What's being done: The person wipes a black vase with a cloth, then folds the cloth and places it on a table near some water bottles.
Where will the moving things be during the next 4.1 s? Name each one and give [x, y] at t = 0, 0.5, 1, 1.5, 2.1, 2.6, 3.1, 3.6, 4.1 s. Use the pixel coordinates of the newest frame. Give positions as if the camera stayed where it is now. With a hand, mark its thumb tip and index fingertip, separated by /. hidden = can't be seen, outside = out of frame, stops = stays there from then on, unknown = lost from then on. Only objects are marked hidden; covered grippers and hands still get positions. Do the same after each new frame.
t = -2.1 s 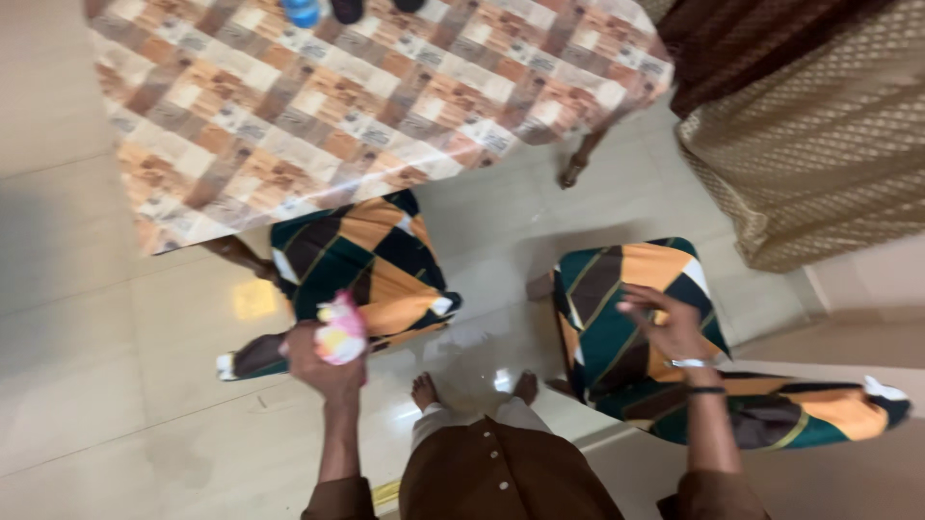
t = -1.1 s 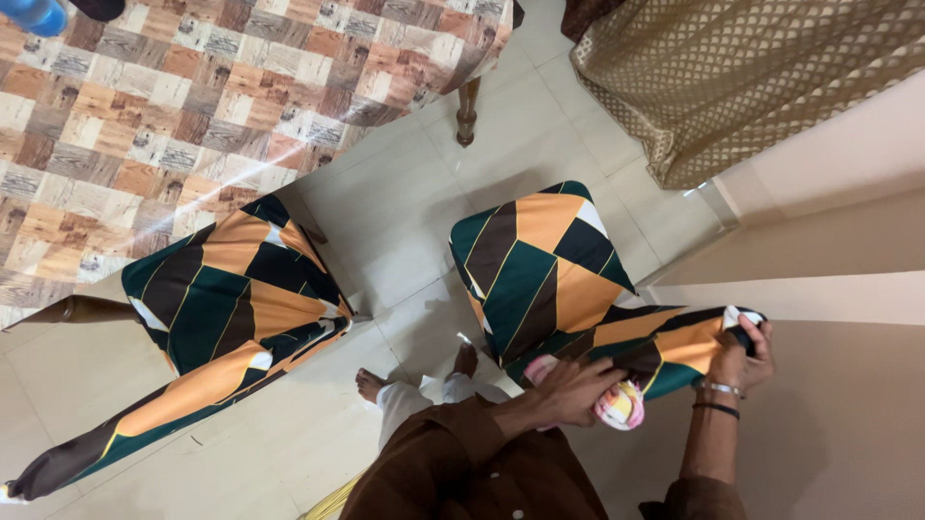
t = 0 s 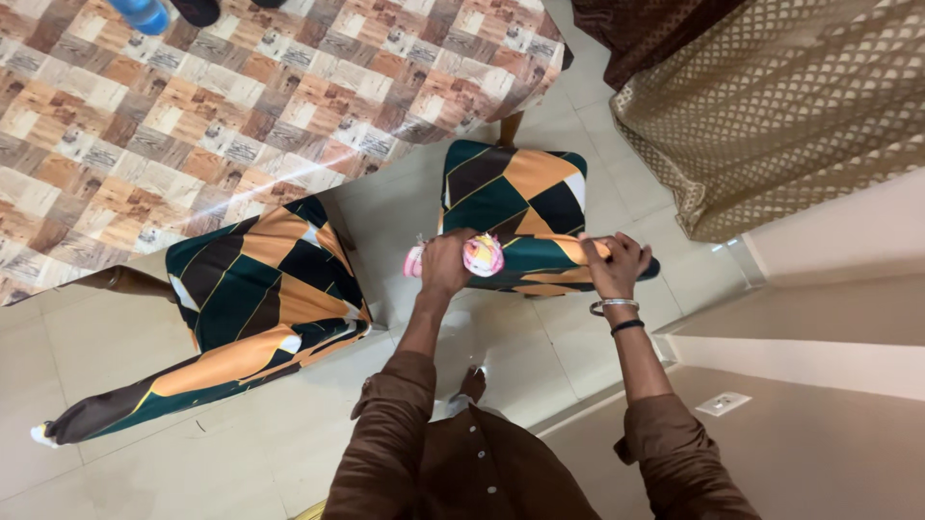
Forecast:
pink checked cloth: [480, 256] [472, 310] [454, 291] [413, 246] [398, 256] [409, 285] [407, 293] stops
chair with green and orange patterned cover: [523, 224] [497, 242] [447, 224] [438, 208] [440, 214] [437, 227] stops
left hand: [480, 258]/[480, 238] [471, 320]/[467, 294] [450, 306]/[441, 281] [407, 253]/[398, 236] [401, 266]/[385, 241] [408, 295]/[395, 273] [410, 305]/[395, 285] stops
right hand: [584, 243]/[593, 248] [557, 310]/[580, 282] [522, 256]/[533, 222] [486, 224]/[497, 194] [476, 246]/[494, 214] [488, 268]/[503, 237] [489, 273]/[498, 241] [487, 279]/[497, 244] [488, 283]/[497, 252]

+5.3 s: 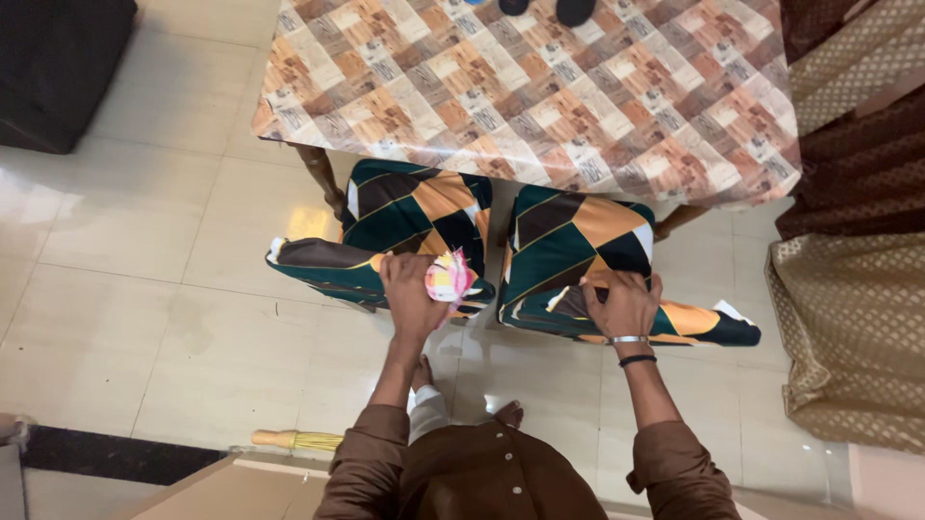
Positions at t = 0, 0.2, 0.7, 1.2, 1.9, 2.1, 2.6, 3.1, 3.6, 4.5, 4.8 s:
pink checked cloth: [449, 279] [447, 279] [424, 281] [391, 264] [296, 262] [278, 231] [176, 211] [186, 153] [226, 19] [317, 88] [305, 72]
chair with green and orange patterned cover: [590, 274] [588, 273] [548, 271] stops
left hand: [451, 278]/[439, 261] [456, 282]/[438, 263] [421, 263]/[424, 234] [348, 246]/[361, 232] [269, 256]/[272, 247] [223, 257]/[219, 263] [106, 239]/[106, 231] [110, 163]/[114, 157] [153, 26]/[155, 16] [192, 59]/[205, 39] [177, 36]/[194, 27]
right hand: [585, 282]/[596, 277] [582, 281]/[594, 284] [456, 282]/[458, 250] [421, 251]/[426, 245] [333, 225]/[327, 216] [312, 205]/[305, 202] [237, 200]/[226, 191] [252, 147]/[243, 130] [286, 37]/[276, 14] [295, 93]/[297, 65] [288, 71]/[297, 46]

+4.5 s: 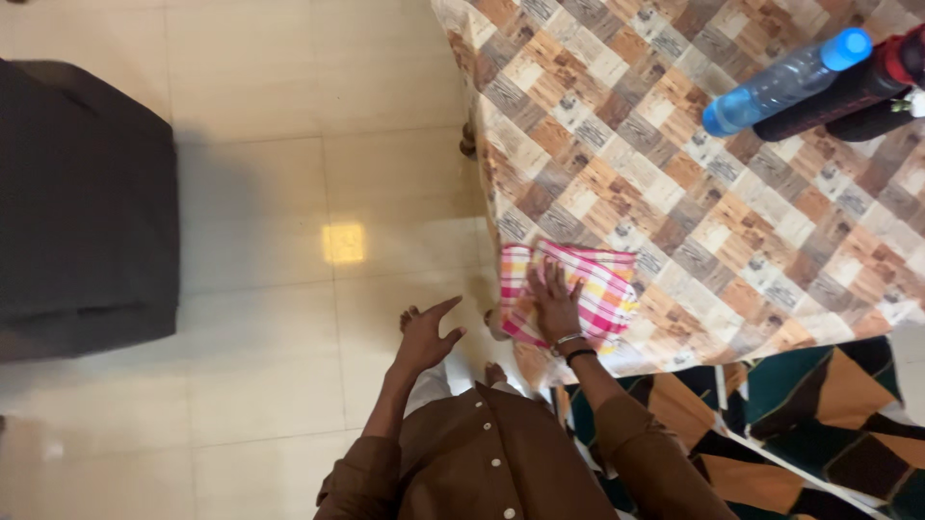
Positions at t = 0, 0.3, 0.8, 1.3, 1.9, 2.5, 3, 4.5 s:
pink checked cloth: [569, 295] [567, 291] [561, 274] [546, 147] [543, 111] outside [600, 127] [666, 302]
left hand: [459, 333]/[455, 296] [435, 312]/[433, 280] [442, 262]/[445, 241] [476, 165]/[479, 153] [529, 142]/[551, 110] [524, 16]/outside [569, 146]/[601, 128] [616, 192]/[637, 164]
right hand: [535, 299]/[532, 267] [534, 286]/[538, 253] [508, 284]/[547, 248] [526, 156]/[523, 115] [573, 169]/[587, 156] [564, 169]/[595, 162] [552, 186]/[584, 182] [658, 278]/[685, 281]

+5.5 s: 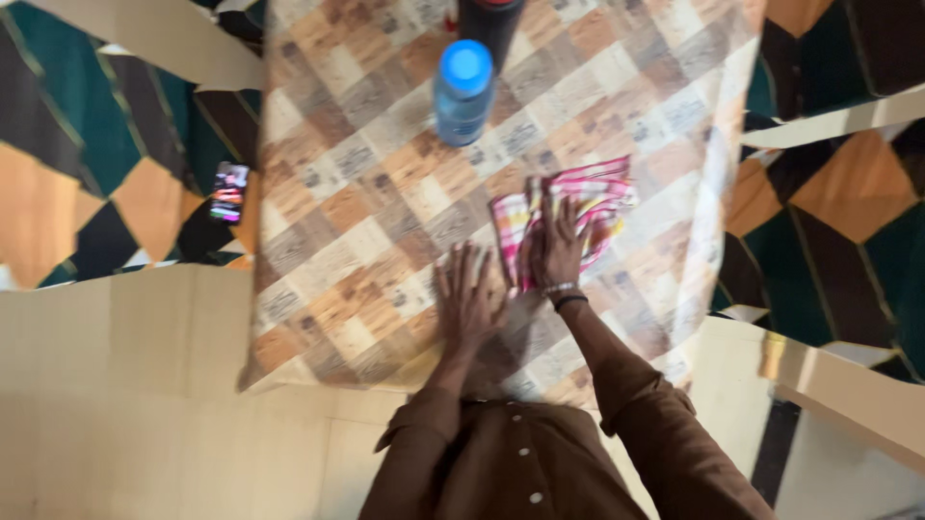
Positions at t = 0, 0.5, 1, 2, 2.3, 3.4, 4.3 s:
pink checked cloth: [564, 221] [474, 242] [367, 240] [331, 205] [347, 236] [644, 301] [740, 97]
left hand: [511, 286]/[487, 245] [414, 267]/[424, 247] [381, 283]/[347, 235] [345, 227]/[315, 192] [362, 279]/[349, 249] [585, 265]/[604, 205] [580, 251]/[612, 198]
right hand: [536, 227]/[547, 194] [510, 267]/[504, 248] [493, 321]/[496, 260] [504, 314]/[496, 254] [502, 313]/[496, 256] [597, 313]/[617, 283] [708, 115]/[726, 87]

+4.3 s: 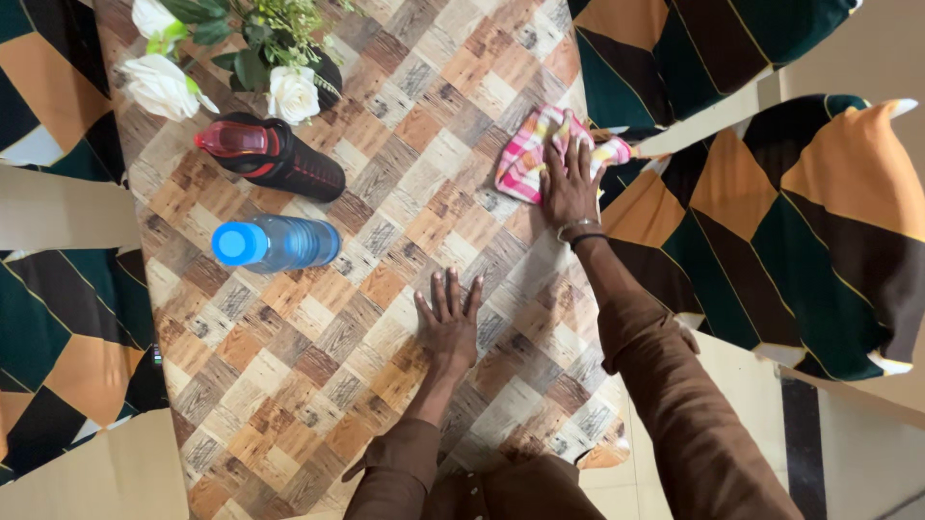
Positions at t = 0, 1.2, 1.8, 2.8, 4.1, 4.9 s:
pink checked cloth: [556, 156] [580, 368] [425, 406] stops
left hand: [465, 332]/[478, 275] [426, 422]/[406, 371] [211, 469]/[170, 466] [194, 457]/[170, 456] [199, 453]/[155, 457] [214, 451]/[154, 452]
right hand: [543, 174]/[552, 144] [553, 375]/[571, 345] [537, 430]/[554, 416] [606, 460]/[636, 458] [600, 459]/[610, 456] [625, 453]/[633, 439]

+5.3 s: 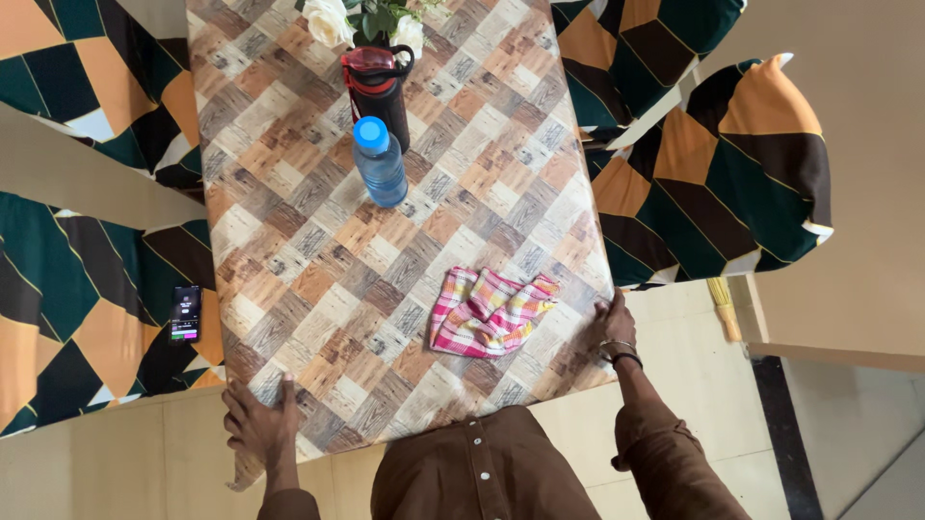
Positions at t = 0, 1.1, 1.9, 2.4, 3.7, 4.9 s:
pink checked cloth: [488, 312] [427, 326] [258, 379] [251, 359] [242, 300] [244, 335]
left hand: [290, 377]/[230, 379] [309, 375]/[261, 363] [311, 405]/[289, 372] [303, 373]/[274, 344] [273, 334]/[264, 295] [273, 363]/[261, 325]
right hand: [596, 299]/[615, 281] [441, 343]/[448, 305] [388, 399]/[371, 347] [393, 392]/[372, 343] [384, 395]/[386, 361] [276, 444]/[327, 396]

